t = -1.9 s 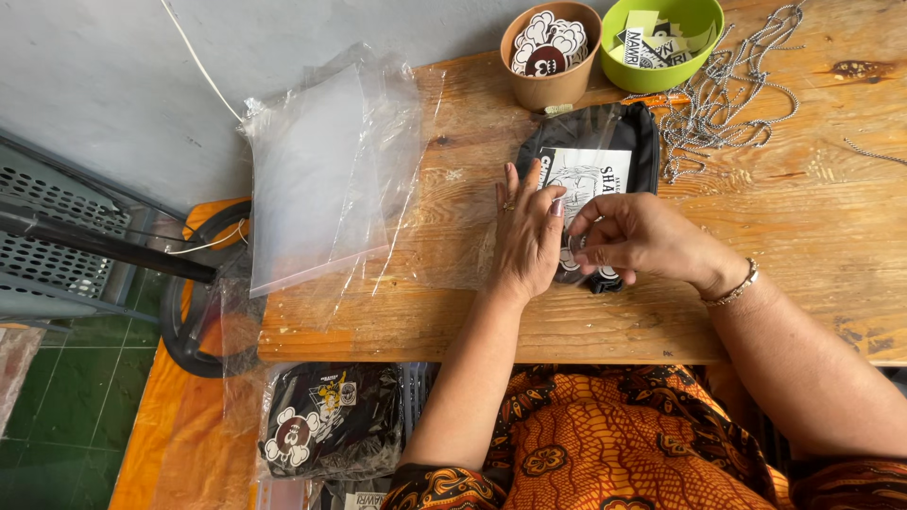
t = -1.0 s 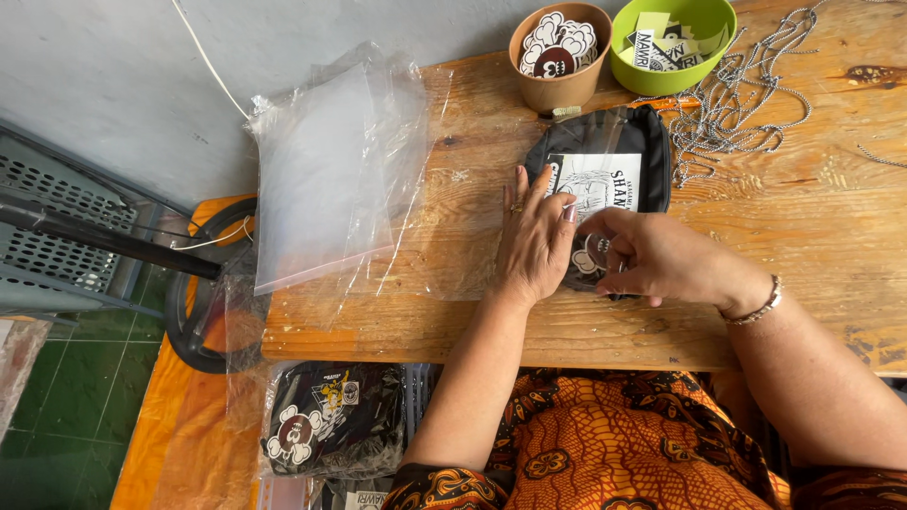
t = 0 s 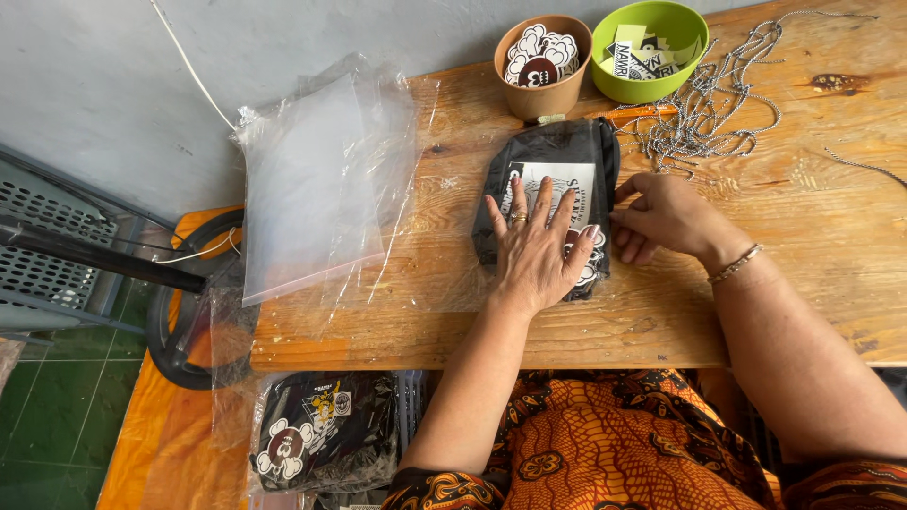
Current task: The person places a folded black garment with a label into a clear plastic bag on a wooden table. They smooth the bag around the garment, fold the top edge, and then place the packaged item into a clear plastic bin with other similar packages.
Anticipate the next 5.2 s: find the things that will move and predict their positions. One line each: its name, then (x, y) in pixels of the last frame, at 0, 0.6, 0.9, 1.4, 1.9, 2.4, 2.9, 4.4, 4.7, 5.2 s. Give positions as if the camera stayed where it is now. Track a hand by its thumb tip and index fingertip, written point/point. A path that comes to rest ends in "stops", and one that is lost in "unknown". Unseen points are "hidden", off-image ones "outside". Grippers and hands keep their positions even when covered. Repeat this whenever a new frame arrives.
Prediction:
black fabric pouch with white label: (550, 203) (525, 203) (517, 204) (506, 208) (503, 207) (502, 208) (501, 206) (499, 206) (514, 200) (512, 206)
clear plastic bag: (507, 218) (496, 224) (489, 227) (479, 232) (474, 233) (471, 234) (469, 235) (472, 234) (489, 227) (485, 240)
skull and crossbones tag: (581, 251) (574, 246) (570, 242) hidden hidden hidden hidden hidden hidden (555, 257)
left hand: (596, 232)/(571, 193) (613, 261)/(573, 192) (583, 263)/(563, 182) (568, 261)/(549, 175) (562, 258)/(547, 178) (558, 257)/(544, 178) (556, 255)/(538, 177) (597, 254)/(564, 179) (571, 209)/(564, 178) (596, 156)/(563, 142)
right hand: (608, 222)/(610, 211) (594, 219)/(585, 210) (586, 216)/(578, 207) (580, 224)/(561, 209) (561, 237)/(561, 230) (581, 164)/(583, 137) (583, 166)/(582, 159) (547, 165)/(551, 180) (578, 162)/(578, 166) (599, 132)/(582, 162)

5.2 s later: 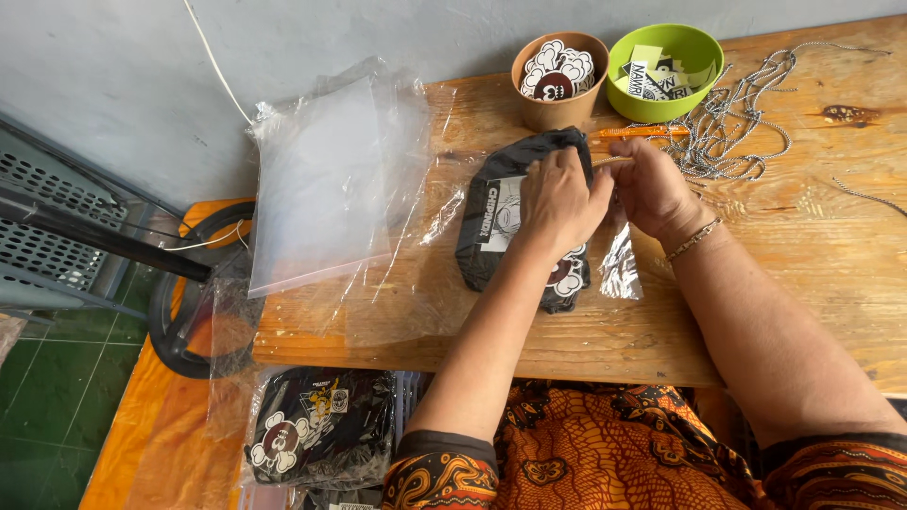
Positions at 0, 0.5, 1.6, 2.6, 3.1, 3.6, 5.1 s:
black fabric pouch with white label: (522, 217) (518, 217) (515, 222) (499, 235) (530, 244) (522, 244) (521, 216)
clear plastic bag: (493, 248) (488, 250) (483, 252) (481, 255) (510, 261) (508, 264) (550, 240)
skull and crossbones tag: (561, 269) (561, 270) (550, 272) (556, 280) (560, 285) (559, 297) hidden
left hand: (608, 173)/(575, 157) (585, 159)/(549, 143) (557, 156)/(527, 125) (552, 177)/(543, 151) (584, 140)/(581, 179) (599, 209)/(569, 184) (629, 194)/(590, 173)
right hand: (612, 149)/(594, 178) (636, 129)/(579, 179) (640, 125)/(603, 184) (599, 226)/(575, 228) (613, 200)/(612, 221) (590, 218)/(587, 230) (619, 200)/(609, 181)

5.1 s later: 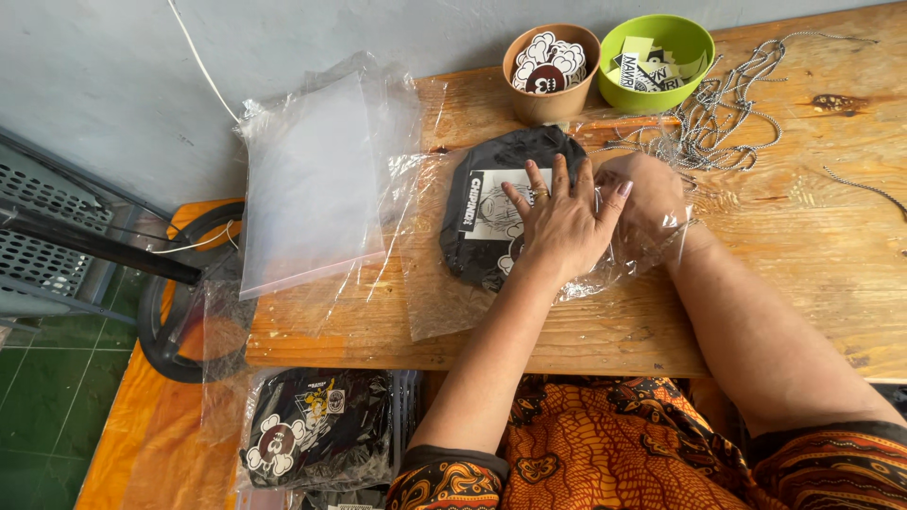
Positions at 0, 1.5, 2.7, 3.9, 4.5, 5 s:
black fabric pouch with white label: (513, 210) (527, 216) (507, 233) (480, 244) stops
clear plastic bag: (543, 234) (574, 228) (573, 234) (569, 237) stops
skull and crossbones tag: hidden (578, 280) (566, 282) (513, 275) stops
left hand: (622, 184)/(582, 164) (633, 177)/(590, 156) (625, 176)/(580, 159) (620, 182)/(579, 158) (609, 229)/(583, 191) (613, 234)/(585, 194)
right hand: (611, 192)/(601, 173) (597, 198)/(592, 177) (587, 249)/(592, 250) (594, 226)/(582, 227) (691, 100)/(680, 68) (540, 213)/(519, 167)

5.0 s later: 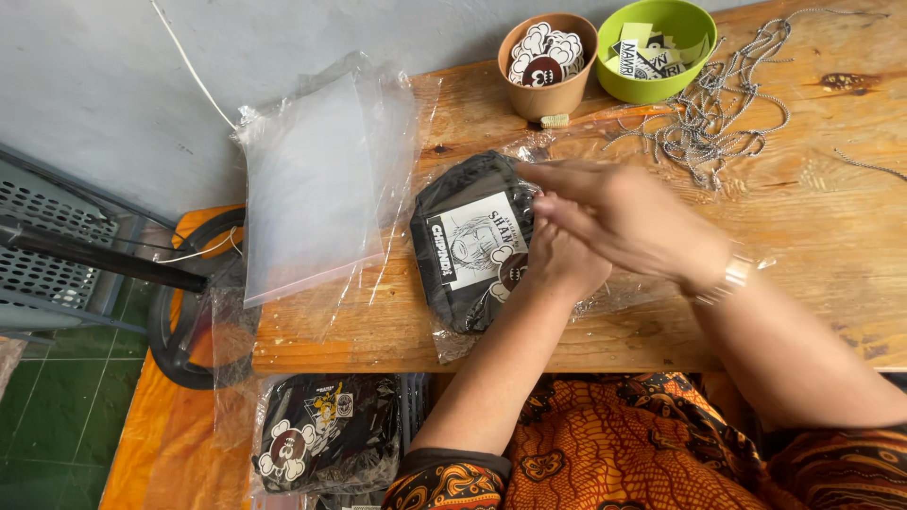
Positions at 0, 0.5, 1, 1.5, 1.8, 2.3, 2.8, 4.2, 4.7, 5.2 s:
black fabric pouch with white label: (479, 241) (479, 241) (484, 239) (511, 227) stops
clear plastic bag: (571, 234) (579, 232) (583, 231) (600, 229) (599, 232) (603, 235) stops
skull and crossbones tag: (517, 272) (517, 272) (517, 272) (540, 264) (532, 267) (556, 279) (557, 278) (547, 271) stops
left hand: (618, 228)/(588, 187) (624, 229)/(593, 187) (627, 232)/(596, 191) (661, 245)/(631, 193) (638, 243)/(617, 210) (575, 226)/(552, 177) (579, 217)/(551, 172) (485, 170)/(455, 161) (552, 201)/(535, 158) (561, 195)/(535, 159)
right hand: (541, 212)/(517, 165) (570, 166)/(592, 141) (549, 175)/(561, 158) (570, 163)/(580, 153) (570, 155)/(578, 152) (473, 188)/(479, 174) (528, 186)/(538, 149) (548, 190)/(563, 155) (525, 224)/(551, 177) (565, 268)/(594, 208)

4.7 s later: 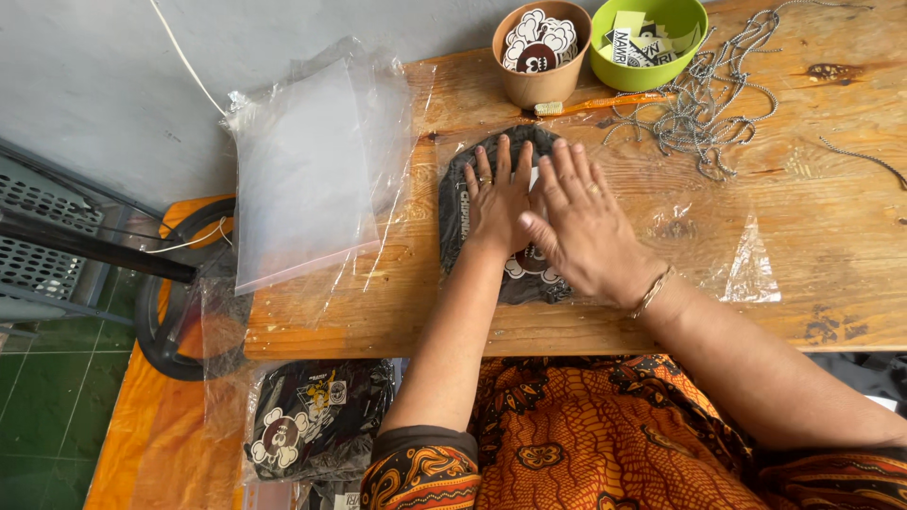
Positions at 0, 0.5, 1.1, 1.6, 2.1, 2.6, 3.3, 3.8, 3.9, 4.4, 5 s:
black fabric pouch with white label: (506, 214) (506, 213) (512, 215) (513, 215) (513, 214) (517, 214) (525, 224) (516, 235) (515, 235) (510, 219) (533, 216)
clear plastic bag: (595, 217) (595, 215) (598, 219) (593, 217) (592, 218) (597, 216) (594, 225) (584, 222) (580, 219) (519, 201) (531, 196)
skull and crossbones tag: (531, 258) (531, 258) (531, 258) (531, 258) (531, 258) (531, 258) (549, 266) (544, 281) (541, 282) (545, 244) (582, 193)
left hand: (543, 188)/(526, 146) (552, 182)/(526, 147) (560, 195)/(548, 148) (560, 189)/(548, 150) (550, 174)/(540, 146) (546, 146)/(525, 134) (557, 146)/(544, 131) (548, 144)/(529, 145) (538, 137)/(524, 140) (456, 116)/(451, 122) (444, 137)/(448, 141)
right hand: (517, 208)/(542, 163) (555, 253)/(584, 194) (530, 205)/(555, 156) (587, 190)/(622, 148) (554, 207)/(576, 169) (574, 184)/(589, 164) (563, 180)/(580, 174) (603, 158)/(619, 145) (612, 151)/(624, 140) (679, 148)/(693, 135) (628, 130)/(628, 139)

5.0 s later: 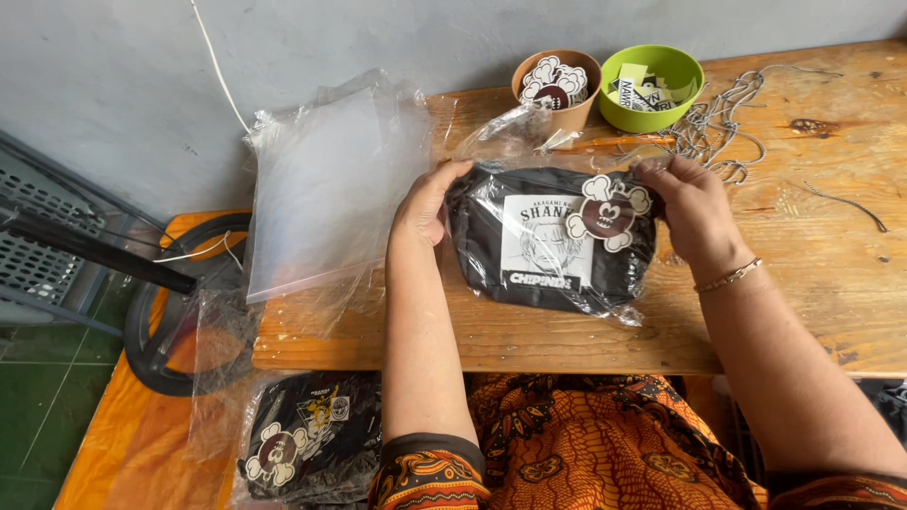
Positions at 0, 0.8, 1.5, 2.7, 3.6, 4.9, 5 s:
black fabric pouch with white label: (550, 238) (564, 138) (567, 223) (576, 221) stops
clear plastic bag: (548, 220) (562, 116) (566, 209) (572, 193) (576, 218) stops
skull and crossbones tag: (608, 213) (621, 132) hidden hidden hidden hidden hidden
left hand: (470, 161)/(472, 166) (468, 102)/(465, 97) (463, 214)/(475, 216) (480, 230)/(477, 232) (463, 214)/(470, 229) (471, 204)/(472, 204) (483, 186)/(481, 188)
right hand: (640, 164)/(640, 172) (704, 49)/(693, 67) (682, 208)/(681, 206) (681, 193)/(691, 209) (675, 199)/(672, 209) (676, 205)/(688, 188) (672, 196)/(687, 177)

